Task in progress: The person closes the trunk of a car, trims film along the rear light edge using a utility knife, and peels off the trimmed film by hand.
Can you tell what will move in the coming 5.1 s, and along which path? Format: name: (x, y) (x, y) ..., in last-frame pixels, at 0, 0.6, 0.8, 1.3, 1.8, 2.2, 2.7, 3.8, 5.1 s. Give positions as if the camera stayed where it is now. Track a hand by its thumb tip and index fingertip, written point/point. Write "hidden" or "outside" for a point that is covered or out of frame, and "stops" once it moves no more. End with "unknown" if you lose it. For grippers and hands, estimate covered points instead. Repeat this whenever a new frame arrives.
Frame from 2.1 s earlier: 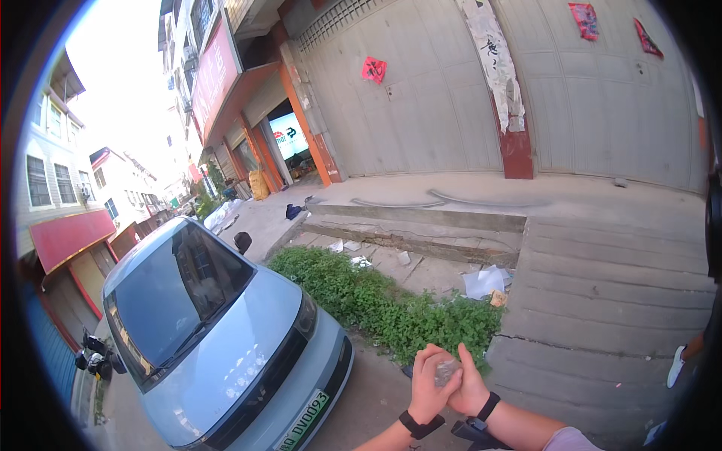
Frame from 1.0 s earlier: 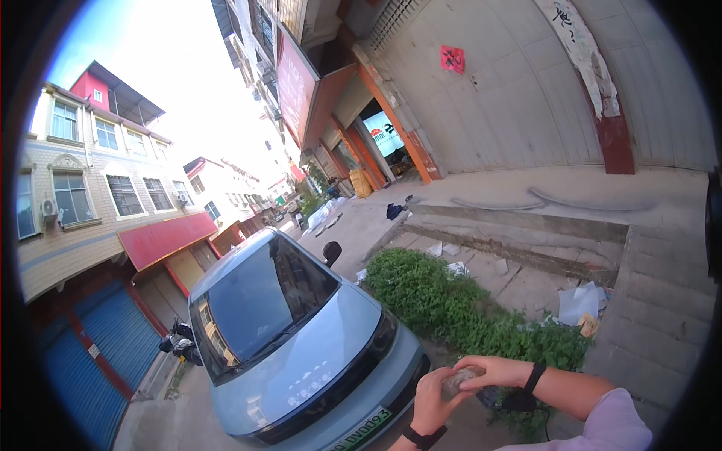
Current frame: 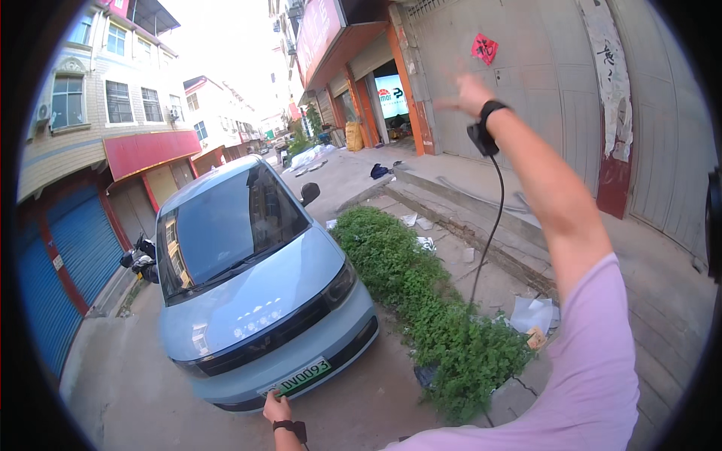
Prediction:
left hand: (284, 400)/(280, 399) outside outside (338, 421)/(336, 428) (363, 396)/(359, 399) (359, 382)/(357, 381) (481, 366)/(485, 363) outside outside
right hand: (436, 107)/(438, 78) (431, 334)/(429, 330) (496, 417)/(506, 412) (522, 429)/(521, 436) outside outside outside unknown

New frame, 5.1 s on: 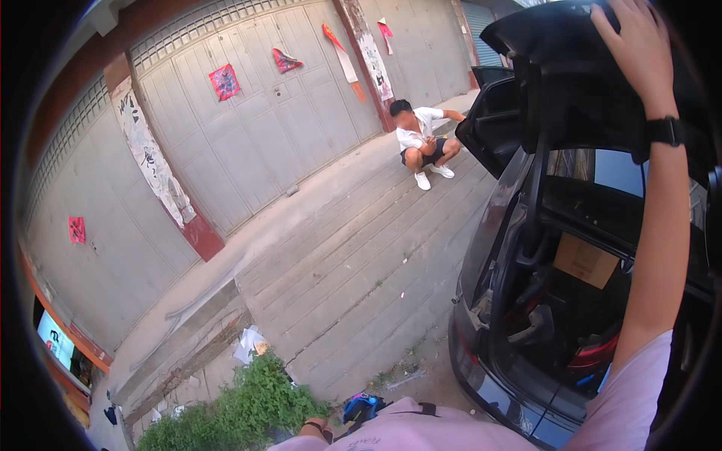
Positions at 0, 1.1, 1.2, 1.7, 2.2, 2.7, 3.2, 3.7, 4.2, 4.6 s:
black car trunk lid: (587, 59) (596, 331) stops
left hand: (330, 423)/(329, 427) (377, 355)/(375, 356) (360, 359)/(358, 363) (314, 402)/(311, 404) (375, 312)/(381, 314) (462, 326)/(467, 326) (459, 317)/(460, 316) (458, 314)/(457, 317) (457, 318)/(455, 320) (459, 320)/(459, 323)
right hand: (610, 16)/outside (487, 430)/(507, 416) (472, 430)/(483, 426) (476, 441)/(478, 441) outside outside (535, 428)/(545, 432) outside (530, 430)/(532, 432) outside

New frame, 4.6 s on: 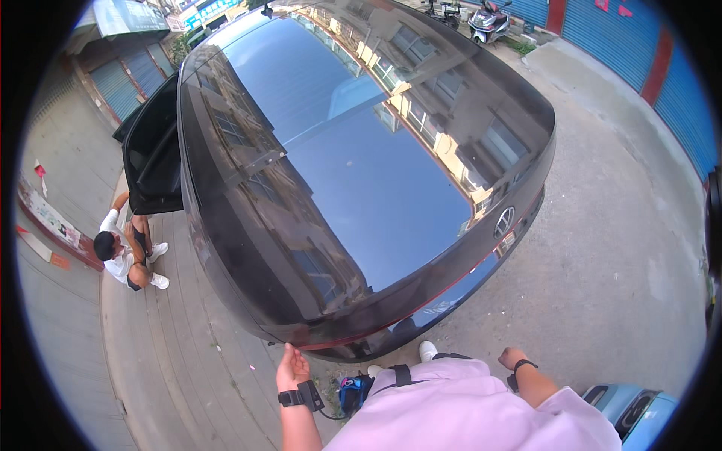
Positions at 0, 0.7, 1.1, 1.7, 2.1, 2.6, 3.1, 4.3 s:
left hand: (288, 345)/(290, 346) (299, 340)/(298, 338) (301, 346)/(300, 339) (297, 342)/(298, 338) (301, 340)/(302, 337) stops
right hand: (501, 359)/(503, 358) (490, 335)/(492, 335) (492, 333)/(494, 333) (494, 342)/(496, 344) (496, 343)/(500, 342) (492, 334)/(496, 333) (488, 334)/(493, 333) (493, 329)/(497, 326)

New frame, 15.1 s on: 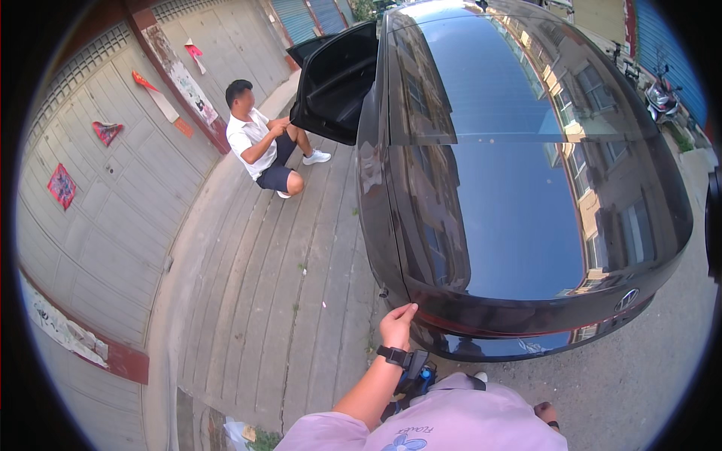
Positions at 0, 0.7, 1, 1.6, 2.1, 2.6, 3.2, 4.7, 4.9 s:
left hand: (416, 306)/(412, 305) (413, 305)/(411, 305) (412, 306)/(411, 305) (410, 305)/(409, 303) (408, 310)/(408, 307) (412, 304)/(411, 306) (410, 299)/(409, 300) (286, 408)/(274, 405) (235, 447)/(236, 420)
right hand: (538, 408)/(538, 410) (539, 413)/(538, 415) (538, 414)/(538, 416) (538, 413)/(537, 415) (534, 410)/(534, 412) (531, 409)/(534, 409) (552, 361)/(555, 363) (629, 310)/(637, 296) (628, 278)/(642, 258)

